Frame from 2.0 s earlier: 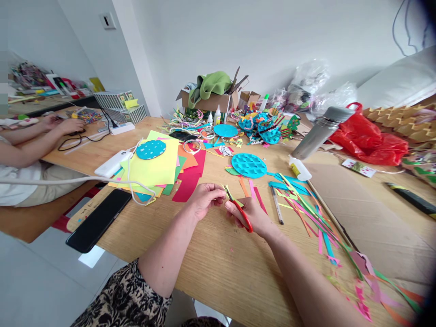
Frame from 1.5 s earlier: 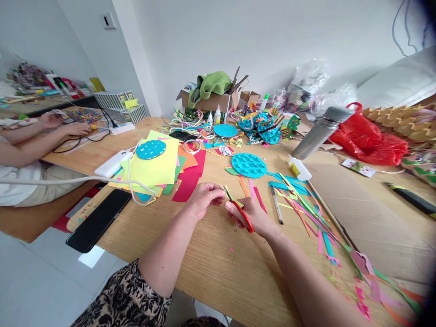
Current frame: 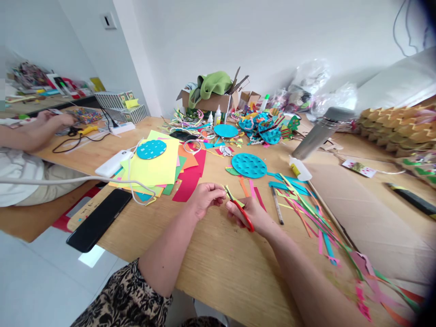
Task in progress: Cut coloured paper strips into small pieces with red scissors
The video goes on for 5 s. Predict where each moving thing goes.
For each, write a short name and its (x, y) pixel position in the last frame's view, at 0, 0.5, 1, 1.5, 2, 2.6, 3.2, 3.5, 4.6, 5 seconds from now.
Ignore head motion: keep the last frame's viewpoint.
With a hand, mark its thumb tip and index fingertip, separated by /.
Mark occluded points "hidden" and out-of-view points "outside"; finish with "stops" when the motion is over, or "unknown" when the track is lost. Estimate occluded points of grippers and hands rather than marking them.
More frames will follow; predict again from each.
red-handled scissors: (241, 211) (241, 211) (241, 211) (240, 211) (240, 210) (248, 205) (243, 211) (243, 212) (257, 204) (265, 205)
yellow-green paper strip: (231, 195) (231, 195) (231, 196) (231, 196) (231, 195) (239, 188) (227, 190) (219, 189) (234, 188) (242, 203)
left hand: (226, 193)/(224, 194) (226, 193)/(224, 194) (226, 193)/(224, 193) (226, 192)/(224, 194) (225, 191)/(223, 192) (212, 197)/(211, 200) (225, 195)/(229, 186) (227, 195)/(228, 192) (226, 189)/(224, 185) (242, 208)/(239, 206)
right hand: (223, 208)/(231, 217) (223, 208)/(230, 218) (222, 208)/(230, 217) (222, 208)/(231, 218) (223, 206)/(231, 218) (230, 196)/(236, 209) (226, 206)/(231, 219) (227, 208)/(229, 225) (241, 194)/(240, 202) (246, 196)/(246, 205)

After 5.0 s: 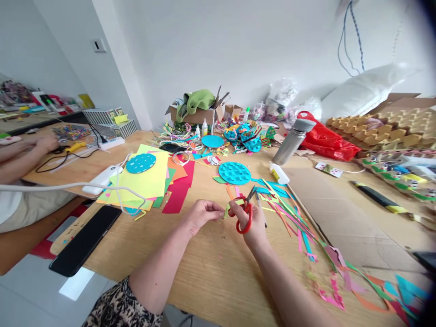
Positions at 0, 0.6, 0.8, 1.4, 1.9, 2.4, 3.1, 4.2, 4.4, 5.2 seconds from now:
red-handled scissors: (246, 211) (232, 219) (233, 219) (236, 218) (238, 217) (235, 217) (231, 223) (228, 225) stops
yellow-green paper strip: (227, 211) (220, 198) (218, 199) (212, 200) (211, 199) (204, 194) (203, 193) (206, 193) (207, 195) (208, 196)
left hand: (226, 215)/(224, 213) (220, 206)/(217, 206) (221, 208)/(217, 207) (220, 209)/(220, 210) (219, 204)/(217, 206) (215, 198)/(214, 200) (214, 197)/(213, 199) (216, 202)/(214, 204) (217, 204)/(216, 206) (218, 205)/(219, 207)
right hand: (229, 203)/(230, 212) (214, 213)/(222, 221) (215, 213)/(223, 220) (220, 209)/(226, 218) (223, 207)/(227, 217) (225, 208)/(226, 219) (219, 209)/(220, 228) (211, 214)/(218, 235) stops

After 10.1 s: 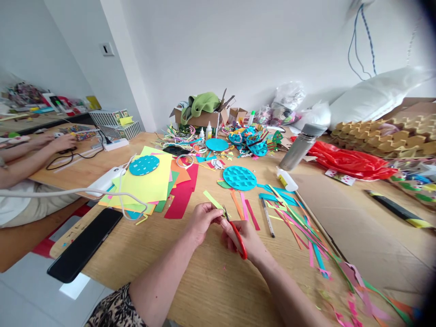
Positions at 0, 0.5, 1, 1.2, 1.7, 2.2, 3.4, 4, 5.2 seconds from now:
yellow-green paper strip: (213, 201) (213, 200) (213, 200) (214, 201) (214, 201) (215, 200) (218, 199) (221, 199) (223, 199)

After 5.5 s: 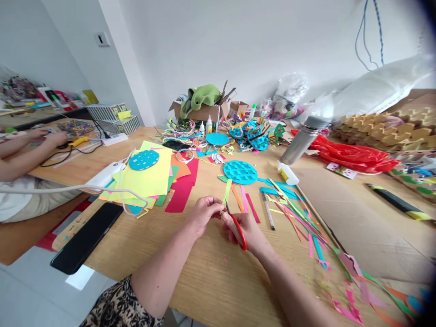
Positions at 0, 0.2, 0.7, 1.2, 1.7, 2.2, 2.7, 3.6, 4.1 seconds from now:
yellow-green paper strip: (227, 193) (226, 192) (229, 192) (230, 192) (233, 197) (236, 200) (236, 208) stops

